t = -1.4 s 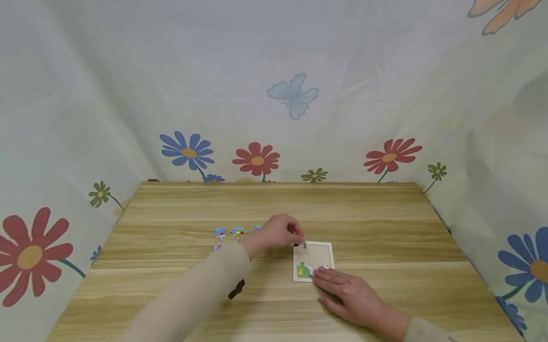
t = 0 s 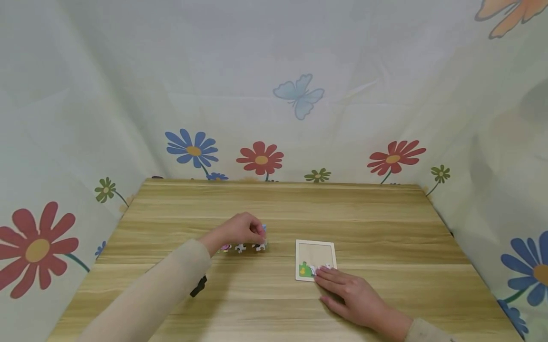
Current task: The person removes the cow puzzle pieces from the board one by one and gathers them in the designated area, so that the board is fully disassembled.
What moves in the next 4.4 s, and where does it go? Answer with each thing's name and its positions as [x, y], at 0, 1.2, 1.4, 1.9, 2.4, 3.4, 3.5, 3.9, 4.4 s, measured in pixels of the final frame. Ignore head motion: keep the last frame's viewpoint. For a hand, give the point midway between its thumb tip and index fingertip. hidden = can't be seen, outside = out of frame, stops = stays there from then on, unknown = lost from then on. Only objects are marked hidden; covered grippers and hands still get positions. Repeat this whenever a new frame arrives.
left hand: [259, 239] [259, 239] [259, 239] [258, 238] [254, 244] [255, 243] [258, 243] [278, 248] [298, 252]

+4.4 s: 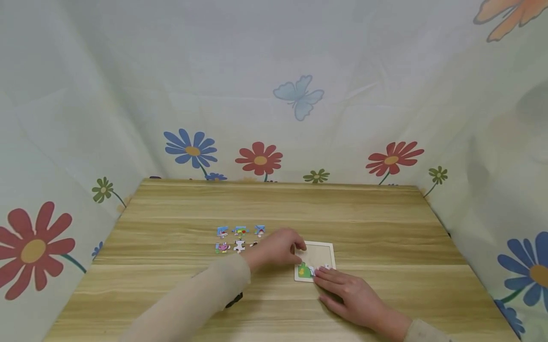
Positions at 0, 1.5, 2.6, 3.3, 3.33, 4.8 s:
green and yellow corner puzzle piece: [305, 272] [305, 272] [305, 271] [304, 270] [304, 270] [262, 257]
left hand: [297, 253] [297, 262] [301, 261] [299, 258] [299, 258] [256, 246]

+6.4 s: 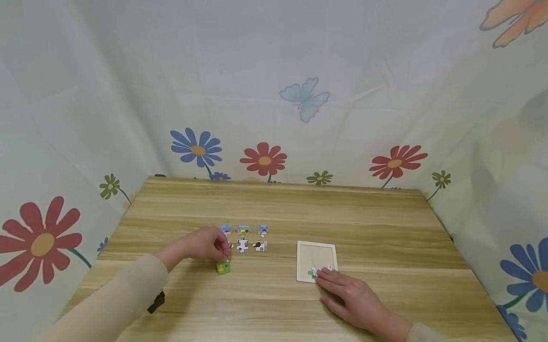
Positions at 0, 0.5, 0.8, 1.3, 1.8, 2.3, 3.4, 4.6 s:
left hand: [221, 254] [221, 254] [221, 253] [215, 257] [217, 264] [218, 264] [255, 252] [305, 256]

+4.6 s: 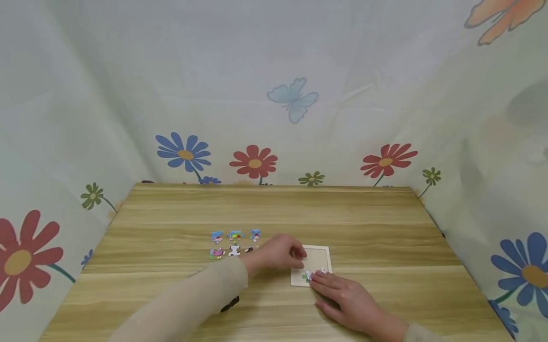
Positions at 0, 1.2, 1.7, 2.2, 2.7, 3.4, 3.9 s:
left hand: [298, 260] [299, 262] [302, 263] [303, 265] [304, 267] [305, 266] [308, 269]

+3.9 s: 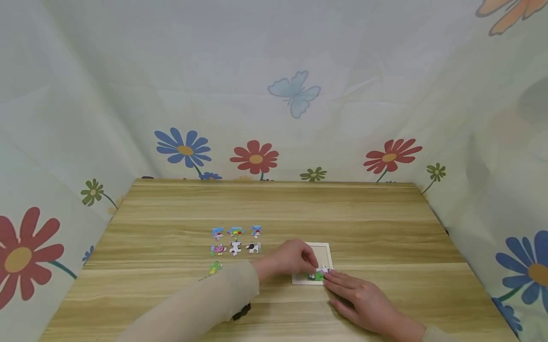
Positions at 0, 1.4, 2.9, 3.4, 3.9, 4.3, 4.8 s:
green puzzle piece with cow's front legs: [314, 275] [278, 256] [235, 270] stops
left hand: [309, 267] [275, 248] [233, 261] [233, 258] [233, 263] [232, 266] [242, 261]

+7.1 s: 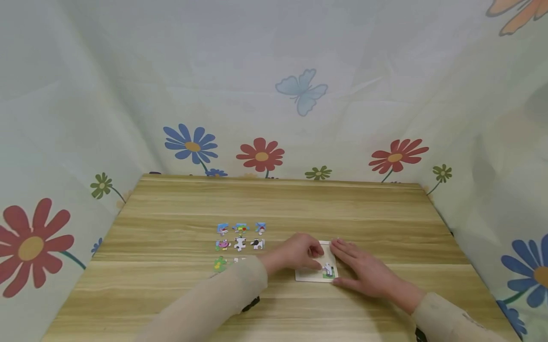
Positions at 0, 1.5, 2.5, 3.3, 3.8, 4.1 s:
corner puzzle piece with cow's hind legs: [328, 271] [329, 270] [329, 270] [320, 265] [300, 255] [289, 252]
left hand: [315, 259] [322, 263] [322, 261] [313, 256] [294, 247] [283, 245]

